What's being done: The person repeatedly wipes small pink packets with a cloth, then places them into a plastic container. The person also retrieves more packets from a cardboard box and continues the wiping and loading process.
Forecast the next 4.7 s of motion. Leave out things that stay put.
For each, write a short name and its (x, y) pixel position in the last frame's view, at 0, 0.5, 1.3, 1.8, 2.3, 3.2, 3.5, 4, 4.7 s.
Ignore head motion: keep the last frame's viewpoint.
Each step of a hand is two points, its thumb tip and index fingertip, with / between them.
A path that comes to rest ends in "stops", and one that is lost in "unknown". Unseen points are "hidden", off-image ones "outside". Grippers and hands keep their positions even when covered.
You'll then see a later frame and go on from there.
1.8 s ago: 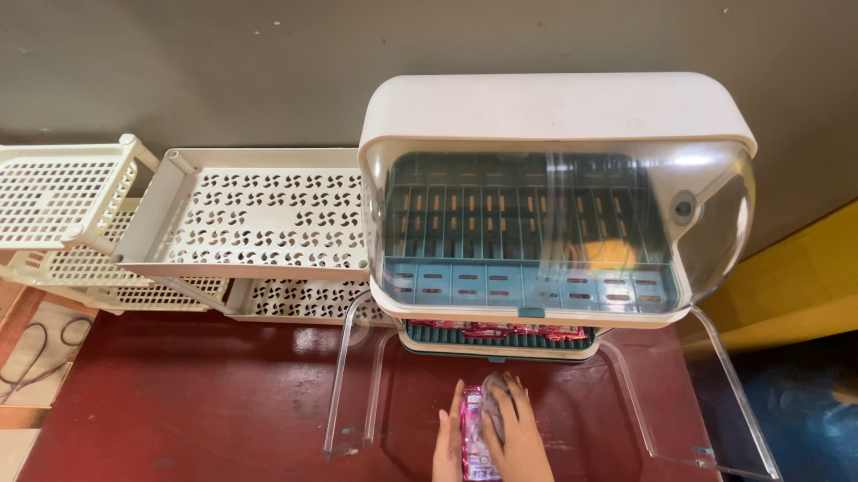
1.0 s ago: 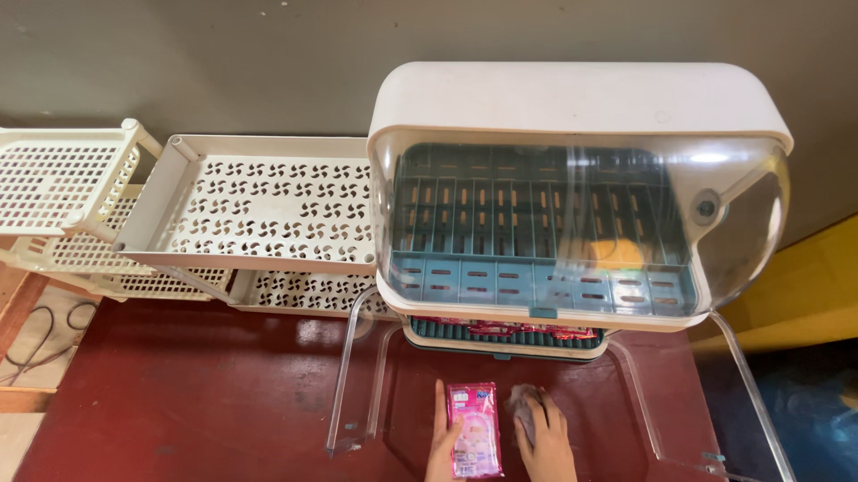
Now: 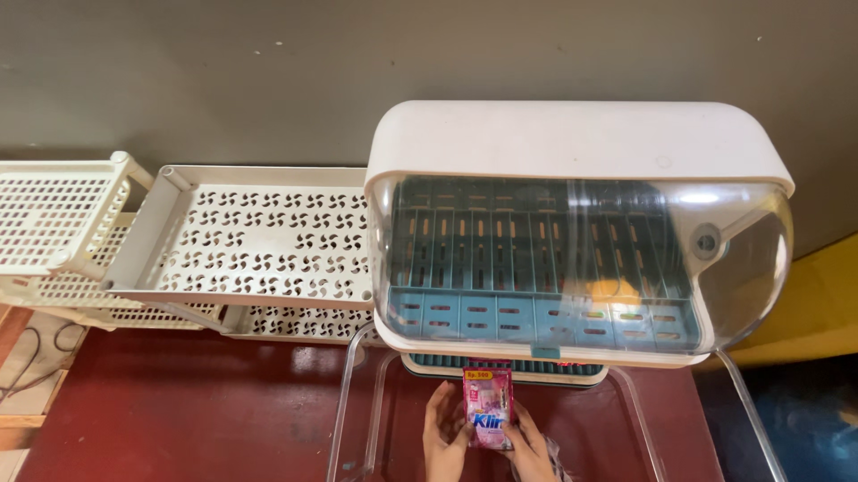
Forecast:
left hand: (470, 427)/(445, 387) (471, 387)/(472, 368) (457, 395)/(459, 373) (477, 407)/(473, 363) (509, 463)/(510, 419) outside outside outside outside
right hand: (503, 423)/(507, 397) (505, 375)/(506, 365) (493, 398)/(496, 390) (512, 397)/(530, 362) (549, 478)/(568, 430) outside outside outside outside

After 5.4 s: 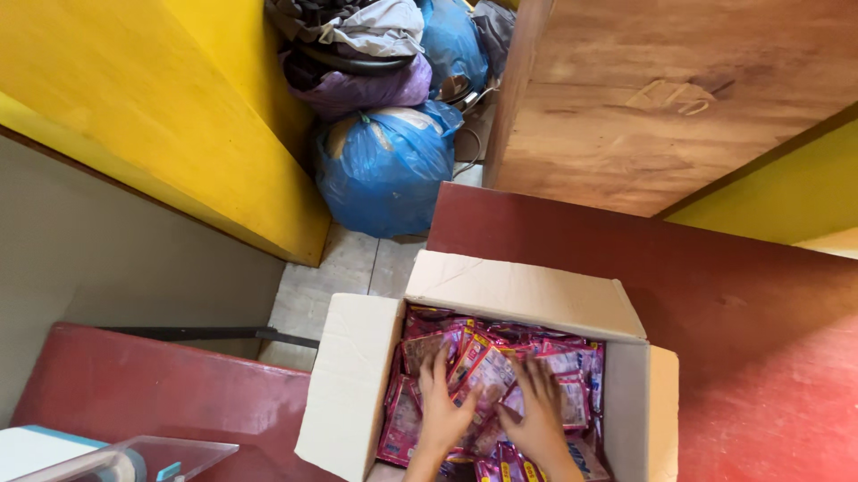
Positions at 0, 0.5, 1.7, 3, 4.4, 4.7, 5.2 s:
bunch of pink packets: (483, 379) (484, 380) (456, 385) outside outside outside outside
left hand: (477, 387)/(442, 346) (466, 388)/(479, 370) (446, 400)/(440, 368) outside outside outside outside
right hand: (498, 408)/(515, 358) (493, 407)/(500, 362) (478, 386)/(493, 349) outside/(315, 458) outside (255, 477)/(245, 455) outside

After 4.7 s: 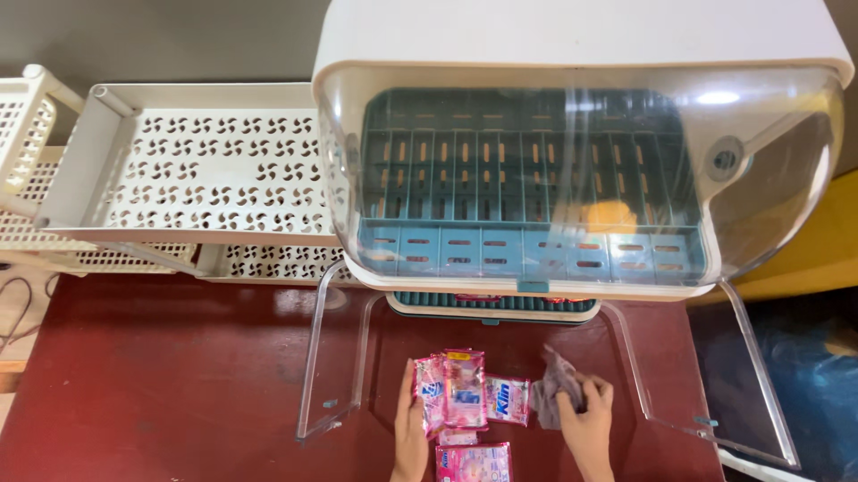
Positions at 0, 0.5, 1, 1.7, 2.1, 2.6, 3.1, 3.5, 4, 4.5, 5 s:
grey cloth: (556, 387) (468, 391) (466, 377) (457, 404) (469, 383) (466, 386) (468, 386) (452, 411) (474, 395) (507, 390) (500, 391)
pink detergent packet: (464, 388) (470, 387) (461, 407) (464, 388) (456, 404) (460, 407) (459, 410) (463, 386) (464, 379) (475, 396) (465, 392)
left hand: (419, 400)/(413, 361) (438, 395)/(453, 362) (434, 389)/(457, 360) (422, 386)/(444, 355) (433, 388)/(454, 355) (438, 387)/(459, 357) (433, 390)/(456, 361) (415, 385)/(441, 357) (432, 393)/(432, 358) (467, 396)/(450, 351) (471, 399)/(458, 359)
right hand: (563, 392)/(576, 376) (462, 418)/(464, 380) (465, 399)/(457, 370) (446, 420)/(452, 405) (463, 392)/(465, 365) (457, 390)/(463, 358) (452, 412)/(449, 370) (436, 429)/(442, 389) (457, 404)/(476, 367) (494, 394)/(498, 373) (473, 395)/(502, 364)

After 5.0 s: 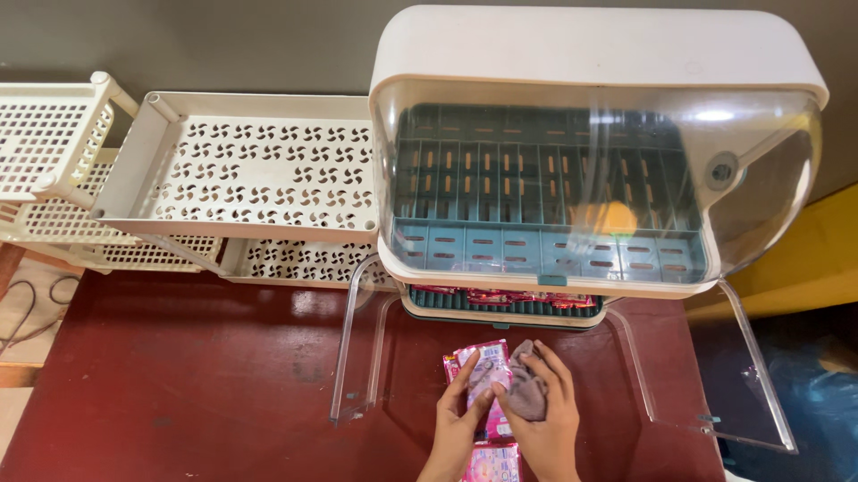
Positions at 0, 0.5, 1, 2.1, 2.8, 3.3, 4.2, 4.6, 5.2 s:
grey cloth: (527, 383) (491, 389) (501, 383) (569, 399) (602, 430) stops
pink detergent packet: (487, 388) (483, 397) (489, 405) (549, 422) (509, 370) (529, 371) hidden hidden hidden
left hand: (492, 394)/(479, 356) (448, 377)/(477, 352) (454, 380)/(485, 357) (521, 391)/(536, 373) (515, 376)/(515, 360) (503, 399)/(539, 373) (489, 347)/(492, 332) (473, 359)/(473, 325) (459, 427)/(466, 392)
right hand: (498, 388)/(527, 358) (481, 415)/(491, 368) (498, 396)/(503, 365) (574, 397)/(584, 372) (561, 394)/(549, 391) (554, 384)/(547, 360) (527, 336)/(529, 325) (513, 342)/(531, 308) (488, 416)/(504, 380)

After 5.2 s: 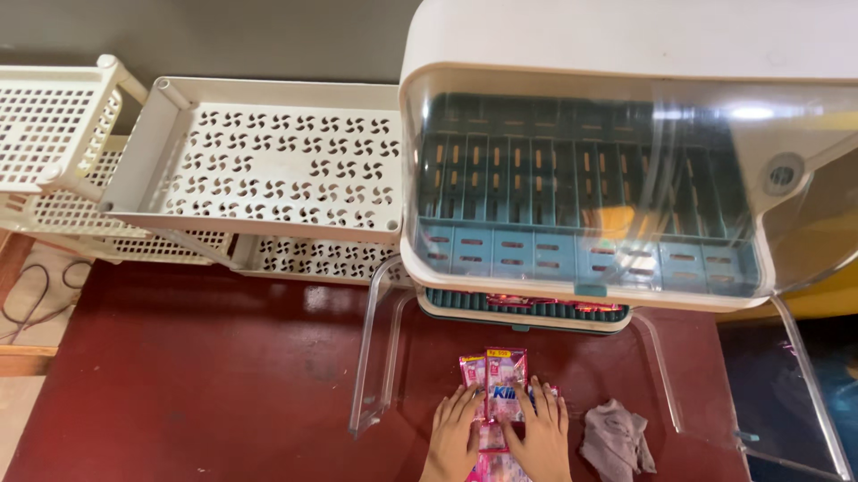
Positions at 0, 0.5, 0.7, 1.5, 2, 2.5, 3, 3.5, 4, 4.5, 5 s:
grey cloth: (615, 440) (615, 440) (615, 440) (615, 440) (615, 440) (615, 440) (625, 428) (561, 409) (498, 434) (520, 427) (522, 409)
pink detergent packet: (505, 384) (509, 407) (512, 411) (504, 451) (494, 454) (483, 454) (489, 456) (516, 445) (507, 424) (510, 432) (515, 448)
left hand: (473, 429)/(480, 394) (466, 453)/(467, 421) (468, 459)/(468, 426) (510, 459)/(500, 422) (499, 462)/(487, 425) (486, 461)/(476, 426) (493, 468)/(478, 421) (510, 460)/(497, 400) (461, 421)/(490, 394) (472, 414)/(502, 385) (489, 416)/(513, 390)
right hand: (503, 419)/(519, 382) (520, 444)/(526, 393) (527, 430)/(536, 389) (524, 470)/(526, 425) (528, 473)/(530, 439) (529, 466)/(538, 428) (594, 447)/(612, 416) (550, 440)/(573, 394) (489, 473)/(486, 440) (520, 455)/(517, 427) (521, 424)/(526, 398)

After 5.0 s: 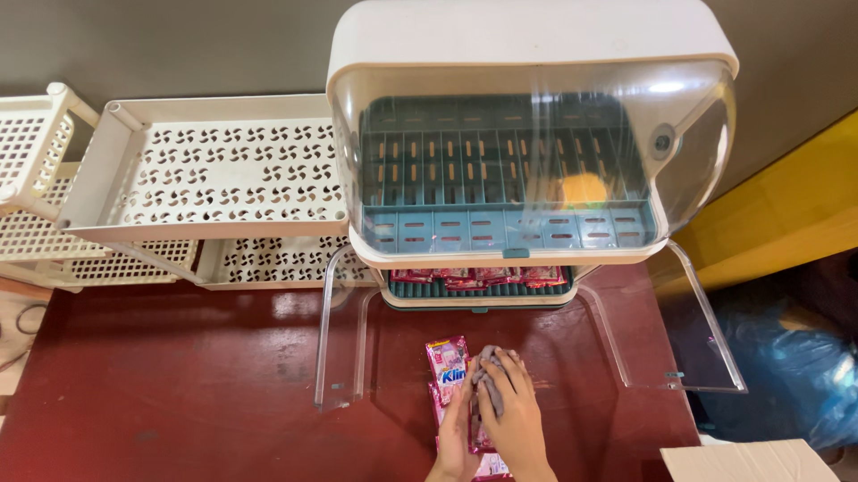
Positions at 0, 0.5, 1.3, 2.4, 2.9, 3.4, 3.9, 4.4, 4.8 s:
grey cloth: (489, 382) (496, 386) (507, 379) (523, 403) (540, 390) (507, 403) (488, 404) (488, 399) (491, 370)
pink detergent packet: (481, 414) (487, 409) (497, 419) (499, 401) (489, 402) (501, 392) (481, 375) (492, 379) (490, 406)
left hand: (454, 385)/(477, 361) (453, 390)/(477, 362) (465, 394)/(487, 368) (483, 397)/(453, 365) (486, 405)/(479, 369) (466, 388)/(479, 359) (440, 377)/(460, 347) (453, 378)/(473, 350) (457, 380)/(479, 353)
right hand: (484, 388)/(486, 364) (478, 405)/(475, 378) (492, 393)/(489, 370) (508, 396)/(510, 373) (527, 384)/(539, 369) (489, 424)/(480, 393) (472, 430)/(466, 389) (471, 408)/(474, 375) (481, 382)/(485, 352)

